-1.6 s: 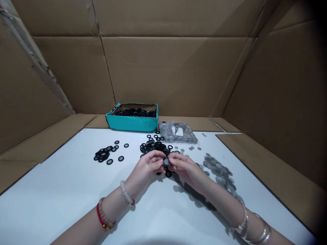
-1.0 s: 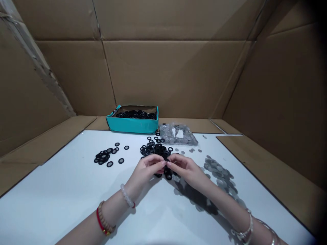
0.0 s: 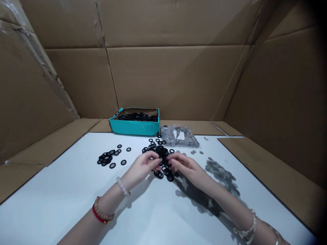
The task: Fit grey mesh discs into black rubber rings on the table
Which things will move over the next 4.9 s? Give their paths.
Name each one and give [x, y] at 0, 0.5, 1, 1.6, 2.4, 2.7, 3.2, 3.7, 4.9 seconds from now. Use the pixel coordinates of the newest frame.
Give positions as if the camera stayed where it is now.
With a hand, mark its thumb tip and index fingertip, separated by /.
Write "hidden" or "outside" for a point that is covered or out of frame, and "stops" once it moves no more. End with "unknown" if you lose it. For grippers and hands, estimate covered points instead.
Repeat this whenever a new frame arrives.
black rubber ring with mesh disc: [162, 160] [138, 157] [119, 154] stops
black rubber ring: hidden hidden [161, 167] [165, 162] [167, 163] stops
grey mesh disc: hidden hidden [180, 162] [168, 162] stops
left hand: [161, 159]/[161, 162] [139, 153]/[142, 149] [162, 171]/[167, 166] [168, 161]/[165, 161] [167, 165]/[167, 163] [168, 166]/[169, 164] [167, 164]/[169, 164] stops
right hand: [172, 160]/[169, 162] [182, 174]/[179, 169] [185, 165]/[183, 165] [173, 162]/[168, 164] [172, 164]/[167, 157] [172, 164]/[169, 158] [169, 164]/[169, 168] [168, 165]/[170, 168] [171, 161]/[171, 168]

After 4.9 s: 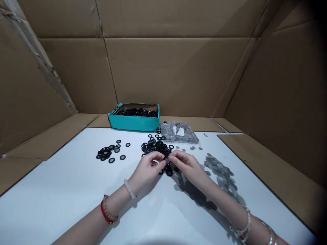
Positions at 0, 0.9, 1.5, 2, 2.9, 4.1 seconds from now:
right hand: [170, 157]/[170, 163] [169, 160]/[169, 163] [168, 161]/[171, 166] [167, 161]/[168, 165] [170, 160]/[171, 165] [170, 164]/[171, 166]

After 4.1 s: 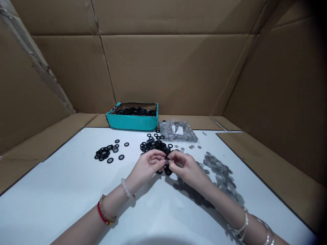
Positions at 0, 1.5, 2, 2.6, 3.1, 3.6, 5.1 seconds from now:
black rubber ring: hidden [152, 151] [160, 160] [164, 157] [163, 159] [164, 159] [161, 157]
grey mesh disc: hidden [179, 155] [178, 156] [165, 158] [164, 159] [164, 159] [161, 157]
left hand: [168, 161]/[167, 158] [150, 153]/[153, 151] [159, 161]/[162, 159] [164, 157]/[165, 155] [167, 161]/[164, 152] [164, 157]/[161, 151] [163, 158]/[163, 153]
right hand: [169, 163]/[170, 165] [183, 156]/[182, 160] [182, 157]/[175, 153] [167, 157]/[167, 155] [166, 159]/[165, 161] [166, 156]/[165, 160] [164, 160]/[163, 161]

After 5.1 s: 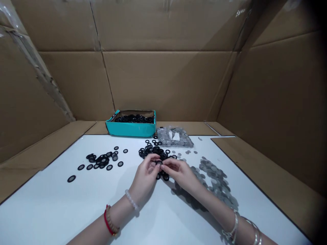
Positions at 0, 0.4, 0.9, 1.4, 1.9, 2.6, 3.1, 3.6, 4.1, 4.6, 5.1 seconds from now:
black rubber ring: [159, 163] [160, 166] [160, 163] [161, 163] [164, 165] [163, 165] [161, 162] [160, 163] [162, 163] [161, 164] [133, 154]
grey mesh disc: [159, 163] [160, 166] [160, 163] [161, 163] [164, 165] [163, 165] [161, 162] [160, 163] [162, 163] [161, 164] [133, 154]
left hand: [161, 164]/[160, 159] [158, 166]/[162, 163] [162, 163]/[158, 159] [164, 165]/[158, 160] [163, 166]/[159, 161] [164, 165]/[162, 166] [163, 162]/[161, 161] [161, 164]/[160, 165] [165, 163]/[164, 166] [166, 164]/[162, 168] [126, 149]/[125, 147]
right hand: [162, 166]/[161, 167] [164, 167]/[167, 172] [163, 164]/[164, 166] [163, 165]/[164, 167] [164, 165]/[165, 168] [164, 166]/[166, 170] [163, 166]/[164, 167] [164, 166]/[168, 171] [165, 161]/[164, 167] [164, 163]/[166, 170] [174, 165]/[171, 161]

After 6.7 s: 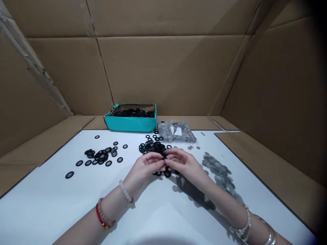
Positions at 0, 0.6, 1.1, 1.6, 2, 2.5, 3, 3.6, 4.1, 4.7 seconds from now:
left hand: [166, 162]/[163, 158] [164, 164]/[160, 155] [165, 163]/[158, 155] [163, 161]/[158, 156] [163, 160]/[158, 155] [163, 157]/[156, 155] [165, 159]/[161, 154] [166, 160]/[159, 155] stops
right hand: [166, 160]/[166, 156] [166, 162]/[163, 163] [166, 162]/[165, 164] [167, 159]/[165, 162] [167, 160]/[165, 163] [164, 161]/[164, 163] [167, 157]/[165, 162] [167, 158]/[168, 165] stops

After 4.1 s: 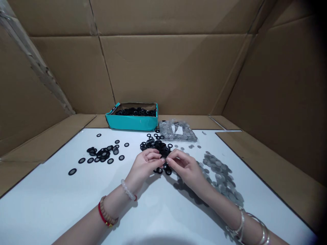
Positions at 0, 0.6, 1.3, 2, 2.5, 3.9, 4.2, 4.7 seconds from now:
left hand: [167, 158]/[159, 152] [167, 159]/[159, 152] [167, 162]/[161, 154] [166, 159]/[159, 153] [166, 158]/[163, 155] [166, 159]/[167, 161] [169, 160]/[168, 161] [165, 159]/[165, 160]
right hand: [169, 158]/[168, 165] [168, 157]/[168, 164] [169, 158]/[169, 164] [168, 159]/[168, 166] [167, 159]/[167, 163] [169, 157]/[168, 158] [168, 158]/[168, 160] [170, 157]/[169, 162]

